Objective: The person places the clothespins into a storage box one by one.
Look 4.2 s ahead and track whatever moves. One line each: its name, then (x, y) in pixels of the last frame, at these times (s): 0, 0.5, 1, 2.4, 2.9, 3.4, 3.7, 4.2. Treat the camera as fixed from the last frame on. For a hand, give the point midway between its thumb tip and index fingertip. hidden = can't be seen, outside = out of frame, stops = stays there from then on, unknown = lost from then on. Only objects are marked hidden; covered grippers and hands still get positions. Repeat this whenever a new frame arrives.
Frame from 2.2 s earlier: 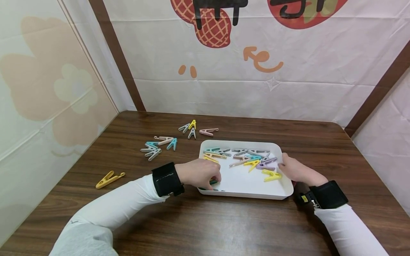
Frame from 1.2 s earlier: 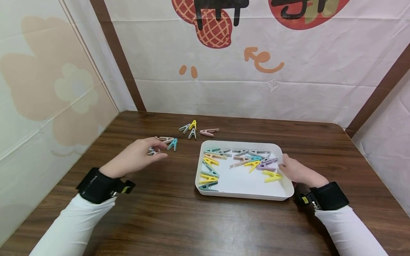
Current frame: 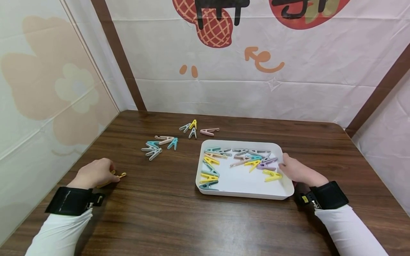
large orange clothespin: (115, 177) (128, 166) (172, 152) (229, 161) (227, 166) (222, 161) stops
left hand: (108, 178) (124, 166) (168, 152) (224, 163) (221, 165) (216, 158) (200, 144) (167, 131)

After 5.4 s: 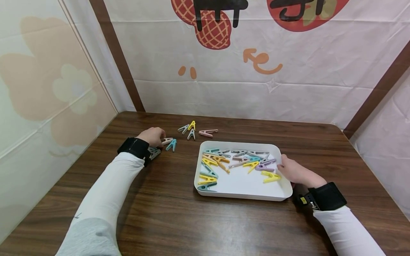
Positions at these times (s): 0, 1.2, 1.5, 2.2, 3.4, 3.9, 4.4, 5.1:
pale pink clothespin: (167, 141) (197, 131) (218, 142) (230, 175) (227, 178) stops
left hand: (155, 143) (188, 133) (207, 144) (218, 175) (213, 177) (213, 175) (187, 149) (162, 143)

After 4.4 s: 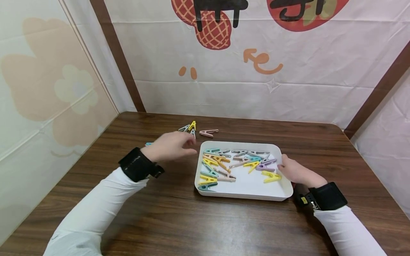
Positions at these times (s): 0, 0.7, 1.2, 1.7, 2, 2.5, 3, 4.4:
light blue clothespin: (173, 146) (173, 146) (175, 144) (176, 144) (177, 146) (183, 134) (216, 136) (242, 169)
left hand: (187, 149) (163, 143) (169, 146) (167, 148) (165, 147) (172, 135) (204, 139) (232, 168)

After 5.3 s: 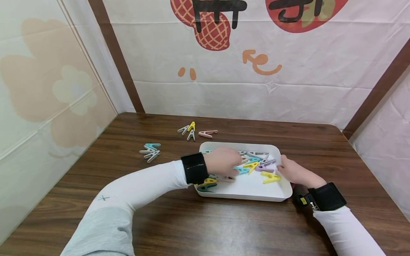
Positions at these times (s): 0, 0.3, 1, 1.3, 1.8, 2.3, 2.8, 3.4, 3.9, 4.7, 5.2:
light blue clothespin: (151, 146) (151, 146) (151, 146) (151, 146) (157, 145) (158, 141) (158, 140) (172, 132) (202, 135) (233, 179) (230, 186)
left hand: (229, 170) (210, 160) (152, 142) (153, 144) (151, 145) (153, 144) (152, 144) (169, 133) (200, 138) (229, 180) (223, 188)

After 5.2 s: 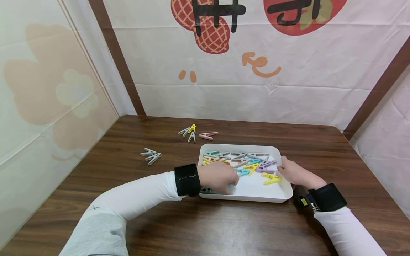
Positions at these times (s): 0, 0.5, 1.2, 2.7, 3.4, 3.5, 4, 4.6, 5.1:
light gray clothespin: (154, 157) (154, 157) (154, 157) (155, 156) (158, 154) (162, 152) (198, 151) (238, 175) (258, 180)
left hand: (224, 189) (221, 190) (194, 164) (144, 159) (148, 156) (152, 155) (187, 154) (226, 176) (246, 179)

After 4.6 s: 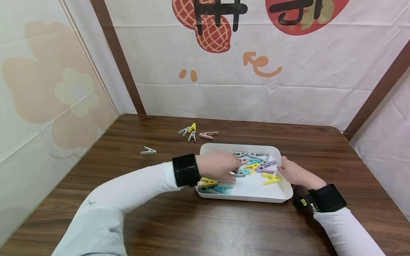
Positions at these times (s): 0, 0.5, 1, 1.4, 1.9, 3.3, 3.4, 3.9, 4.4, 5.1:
light gray clothespin: (238, 174) (258, 179) (266, 181) (267, 181) (261, 181) stops
light gray clothespin: (149, 151) (149, 151) (149, 151) (149, 151) (149, 151) (149, 151) (149, 151) (150, 151) (154, 147) (201, 147)
left hand: (226, 176) (246, 178) (253, 179) (254, 179) (251, 178) (148, 144) (144, 147) (140, 151) (144, 149) (189, 150)

